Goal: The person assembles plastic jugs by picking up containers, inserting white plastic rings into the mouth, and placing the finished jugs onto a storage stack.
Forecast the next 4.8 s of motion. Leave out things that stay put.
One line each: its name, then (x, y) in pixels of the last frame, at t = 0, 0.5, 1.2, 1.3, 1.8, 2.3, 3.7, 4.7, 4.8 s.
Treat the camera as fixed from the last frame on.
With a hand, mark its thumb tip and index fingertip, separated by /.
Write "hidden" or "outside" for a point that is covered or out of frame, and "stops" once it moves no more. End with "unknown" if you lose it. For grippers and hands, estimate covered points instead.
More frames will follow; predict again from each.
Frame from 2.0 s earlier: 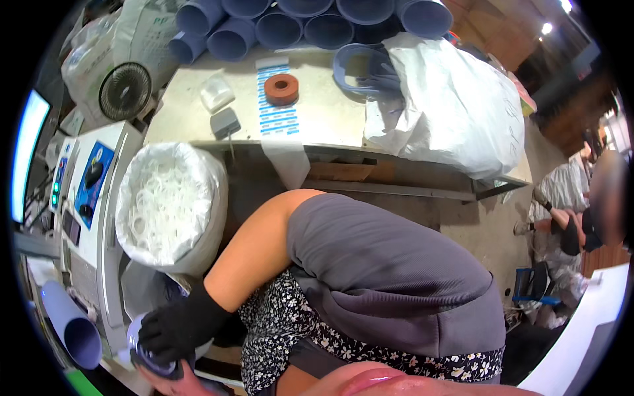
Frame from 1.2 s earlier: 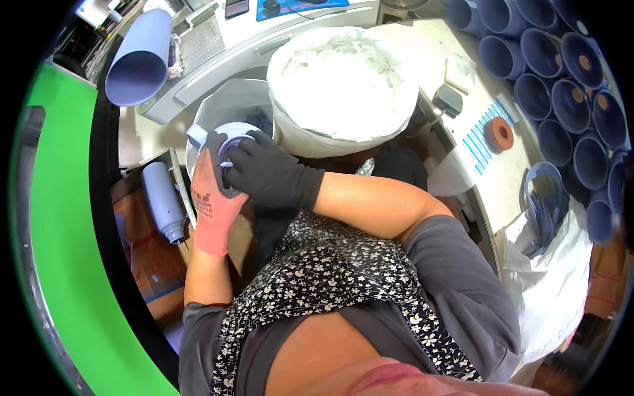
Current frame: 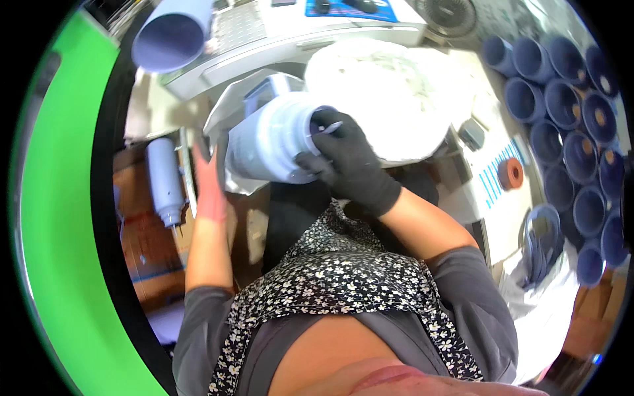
lavender plastic jug: (279, 139) (280, 151) (296, 164) (297, 178) (270, 194) (256, 185) (293, 176) (251, 171) (270, 166)
white plastic ring: hidden hidden (346, 149) (334, 138) (324, 166) (294, 181) hidden hidden hidden
left hand: (225, 132)/(206, 121) (282, 185)/(264, 144) (315, 201)/(304, 158) (322, 214)/(313, 174) (297, 206)/(261, 162) (311, 206)/(284, 147) (312, 218)/(318, 164) (169, 120)/(175, 107) (176, 98)/(177, 82)
right hand: (299, 161)/(311, 141) (361, 115)/(357, 104) (354, 118)/(343, 118) (333, 129)/(331, 123) (326, 197)/(336, 183) (312, 209)/(297, 198) (334, 213)/(322, 209) (476, 202)/(479, 199) (453, 190)/(455, 183)

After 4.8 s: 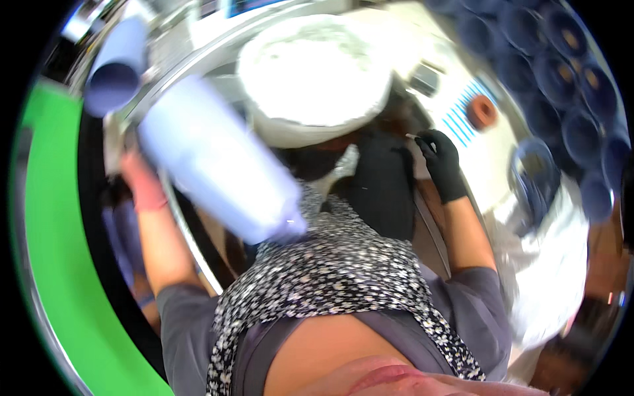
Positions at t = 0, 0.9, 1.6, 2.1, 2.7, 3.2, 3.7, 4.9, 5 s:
lavender plastic jug: (223, 163) (124, 142) outside (116, 67) stops
lavender plastic jug: (116, 67) (116, 67) (102, 82) (100, 213) (137, 167) (287, 184) (330, 180) (313, 191) (311, 189)
lavender U-shaped carry handle: hidden hidden hidden hidden hidden hidden hidden (535, 91) (478, 51)
left hand: (128, 127)/(127, 114) (274, 206)/(255, 198) (83, 122)/(91, 115) (138, 256)/(129, 238) (169, 228)/(163, 210) (257, 234)/(223, 139) (286, 230)/(269, 157) (282, 230)/(255, 145) (282, 217)/(248, 132)
right hand: (420, 143)/(421, 135) (311, 51)/(307, 56) (269, 13)/(266, 3) (141, 50)/(142, 38) (160, 81)/(169, 71) (325, 126)/(319, 112) (412, 97)/(429, 83) (500, 132)/(499, 123) (459, 128)/(457, 114)

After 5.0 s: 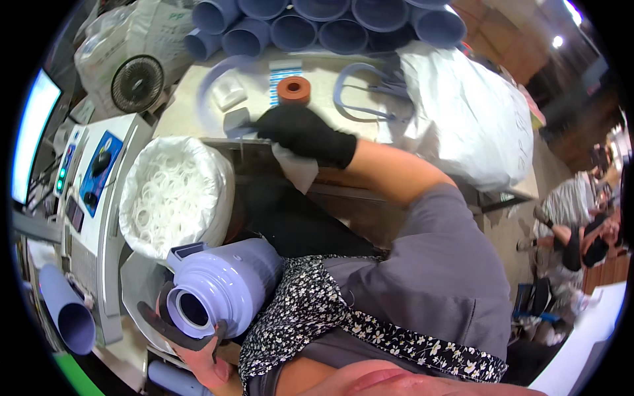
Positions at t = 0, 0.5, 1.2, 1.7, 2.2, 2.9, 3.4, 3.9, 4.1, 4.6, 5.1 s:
lavender plastic jug: (224, 285) (225, 295) (216, 315) (220, 324) (223, 310) (268, 277) (245, 280) (271, 255) (268, 247) (250, 236) (149, 274)
lavender U-shaped carry handle: (220, 77) (218, 340) (150, 213) (161, 244) (157, 264) (181, 234) (201, 213) (215, 208) (224, 194) (219, 144) (234, 91)
left hand: (220, 320)/(157, 290) (231, 333)/(163, 304) (221, 355)/(162, 340) (256, 357)/(190, 339) (270, 353)/(190, 315) (211, 284)/(207, 263) (214, 276)/(202, 255) (224, 234)/(220, 217) (228, 225)/(223, 206) (212, 248)/(196, 223) (116, 317)/(104, 310)
right hand: (267, 139)/(254, 134) (184, 256)/(177, 254) (193, 215)/(179, 218) (191, 238)/(187, 248) (204, 262)/(196, 261) (255, 212)/(248, 231) (257, 300)/(232, 297) (308, 209)/(282, 205) (296, 226)/(286, 220) (239, 213)/(219, 191) (223, 235)/(207, 225)

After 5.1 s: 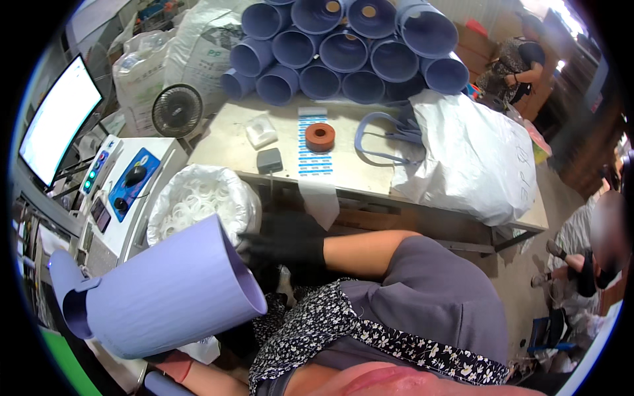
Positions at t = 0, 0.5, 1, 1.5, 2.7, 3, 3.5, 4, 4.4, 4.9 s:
lavender plastic jug: (168, 289) (280, 91) outside hidden hidden hidden hidden hidden hidden hidden
lavender plastic jug: (175, 395) (175, 395) (175, 395) (175, 395) (175, 395) outside outside outside (201, 340) (141, 361)
lavender U-shaped carry handle: (264, 134) (282, 90) hidden hidden hidden hidden hidden hidden hidden hidden
left hand: (128, 321)/(116, 312) (235, 278)/(225, 257) (266, 312)/(254, 292) (269, 310)/(262, 289) outside outside outside outside (193, 389)/(180, 381) outside
right hand: (247, 258)/(233, 248) (311, 135)/(305, 129) (342, 6)/(350, 1) (228, 200)/(170, 161) (266, 306)/(249, 307) (274, 281)/(259, 280) (280, 273)/(262, 272) (260, 284)/(242, 282) (235, 292)/(221, 254) (233, 272)/(209, 242)

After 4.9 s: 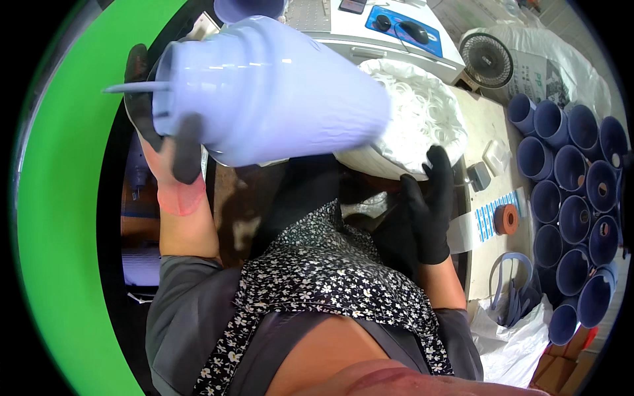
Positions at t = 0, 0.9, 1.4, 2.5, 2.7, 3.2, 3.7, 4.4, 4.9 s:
lavender plastic jug: (267, 91) (315, 105) (299, 101) (342, 135) (343, 135) (312, 124) (337, 135) (283, 153) (283, 150)
left hand: (203, 118)/(169, 51) (315, 143)/(308, 89) (298, 130)/(278, 70) (318, 172)/(344, 118) (319, 171)/(350, 124) (318, 195)/(347, 168) (315, 196)/(348, 172) (243, 78)/(248, 83) (252, 60)/(257, 66)
right hand: (402, 182)/(429, 151) (318, 154)/(313, 133) (424, 151)/(425, 148) (327, 174)/(327, 164) (324, 168)/(322, 166) (331, 193)/(322, 184) (320, 194)/(319, 191) (462, 226)/(469, 219) (463, 226)/(479, 219)

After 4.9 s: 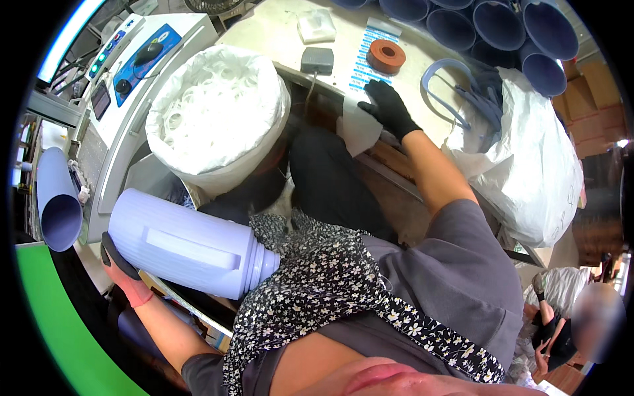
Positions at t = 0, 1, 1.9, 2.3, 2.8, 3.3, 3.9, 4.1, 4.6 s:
lavender plastic jug: (188, 245) (194, 244) (192, 248) (190, 248) (196, 224) (208, 213) (106, 219) (138, 174) (114, 88)
reddish-brown roll: (385, 56) (403, 60) (381, 42) (390, 31) (385, 33) stops
strip of blue and white labels: (367, 81) (367, 81) (373, 91) (377, 90) (362, 78) (362, 78) (362, 78) (362, 78) hidden
left hand: (106, 237)/(114, 231) (112, 235)/(122, 229) (112, 243)/(122, 238) (108, 241)/(117, 236) (111, 201)/(117, 196) (122, 178)/(119, 168) (142, 216)/(134, 201) (197, 235)/(186, 224) (50, 236)/(52, 234)
right hand: (363, 105)/(369, 83) (376, 67)/(379, 66) (372, 50)/(373, 38) (377, 41)/(376, 30) (367, 106)/(368, 96) (228, 119)/(213, 86) (181, 93)/(186, 85) (248, 112)/(238, 95) (187, 97)/(175, 90)

